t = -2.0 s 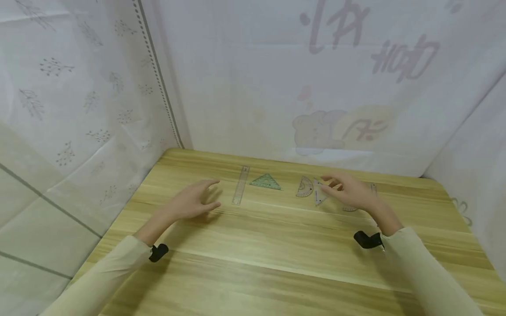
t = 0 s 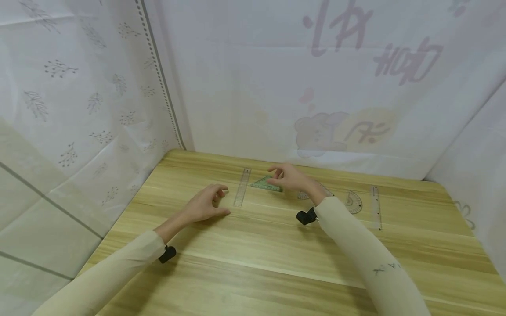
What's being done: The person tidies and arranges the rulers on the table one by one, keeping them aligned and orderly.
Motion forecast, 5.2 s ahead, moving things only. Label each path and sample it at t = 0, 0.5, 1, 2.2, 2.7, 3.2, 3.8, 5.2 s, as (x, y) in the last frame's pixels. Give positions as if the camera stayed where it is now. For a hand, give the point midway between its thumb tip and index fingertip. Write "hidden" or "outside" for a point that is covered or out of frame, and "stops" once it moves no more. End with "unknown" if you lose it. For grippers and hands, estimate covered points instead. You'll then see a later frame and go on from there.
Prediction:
right hand: (261, 177) (252, 174) (246, 173) (241, 172) (240, 171) (239, 172) (240, 173) (241, 167)

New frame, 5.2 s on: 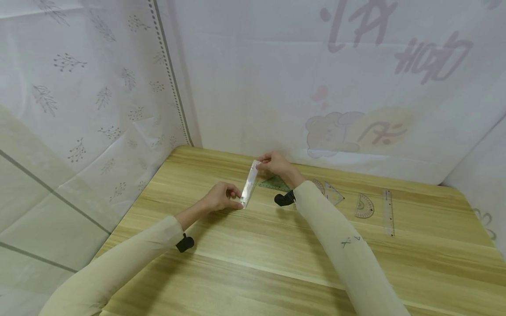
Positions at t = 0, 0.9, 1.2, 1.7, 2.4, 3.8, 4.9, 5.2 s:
clear straight ruler: (250, 184) (251, 184) (250, 183) (249, 184) (248, 186) (255, 201) (253, 217) (252, 221)
left hand: (234, 204) (235, 204) (234, 204) (232, 204) (232, 207) (240, 225) (237, 242) (236, 246)
right hand: (250, 166) (249, 163) (249, 165) (249, 164) (250, 165) (255, 177) (252, 192) (250, 197)

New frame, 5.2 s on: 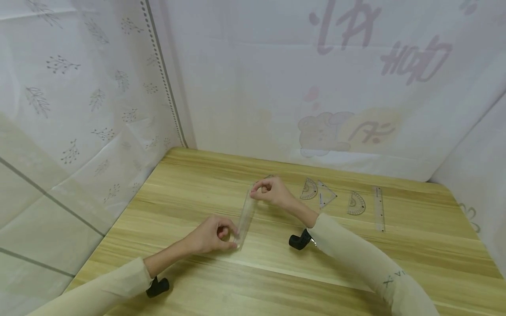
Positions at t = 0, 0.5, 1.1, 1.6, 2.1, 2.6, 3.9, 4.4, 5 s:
clear straight ruler: (246, 219) (243, 222) (239, 225) stops
left hand: (231, 244) (228, 246) (224, 245) (224, 244) (227, 234) (231, 214) (241, 197) (243, 192) (243, 189)
right hand: (245, 196) (244, 198) (238, 200) (238, 201) (249, 197) (264, 203) (289, 204) (289, 197) (287, 193)

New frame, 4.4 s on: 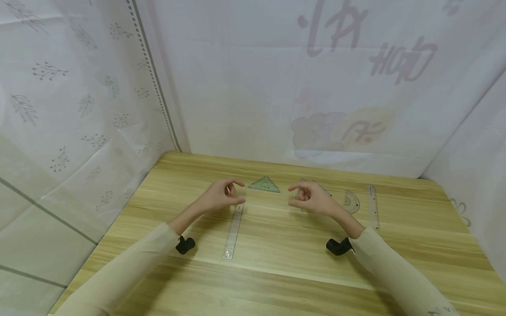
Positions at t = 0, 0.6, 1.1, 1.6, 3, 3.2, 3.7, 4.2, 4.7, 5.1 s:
right hand: (284, 198) (281, 193) (277, 191) (271, 189) (269, 186) (266, 185) (260, 184) stops

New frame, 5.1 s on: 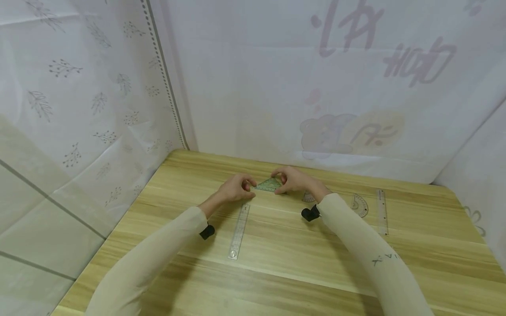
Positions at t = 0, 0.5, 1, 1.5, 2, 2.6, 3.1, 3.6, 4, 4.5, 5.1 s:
right hand: (266, 185) (268, 185) (268, 186) (268, 186) (267, 186) (267, 185) (267, 185) (266, 185) (267, 187) (270, 190) (275, 191)

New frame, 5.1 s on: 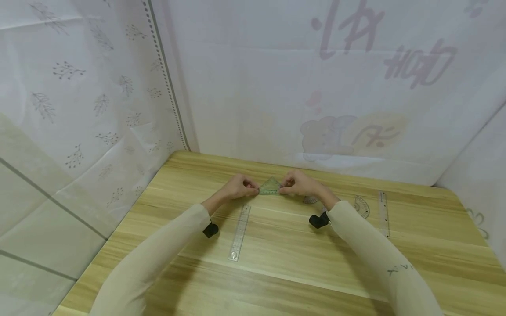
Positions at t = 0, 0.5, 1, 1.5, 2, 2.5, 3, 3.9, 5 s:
green triangular set square: (270, 187) (271, 187) (274, 186) (281, 190) (287, 195) (290, 200) (290, 207) (292, 219) (291, 225)
left hand: (252, 192) (251, 192) (253, 192) (259, 197) (265, 201) (268, 205) (268, 213) (270, 226) (267, 231)
right hand: (275, 193) (277, 194) (282, 194) (289, 198) (296, 202) (299, 208) (300, 216) (301, 228) (299, 234)

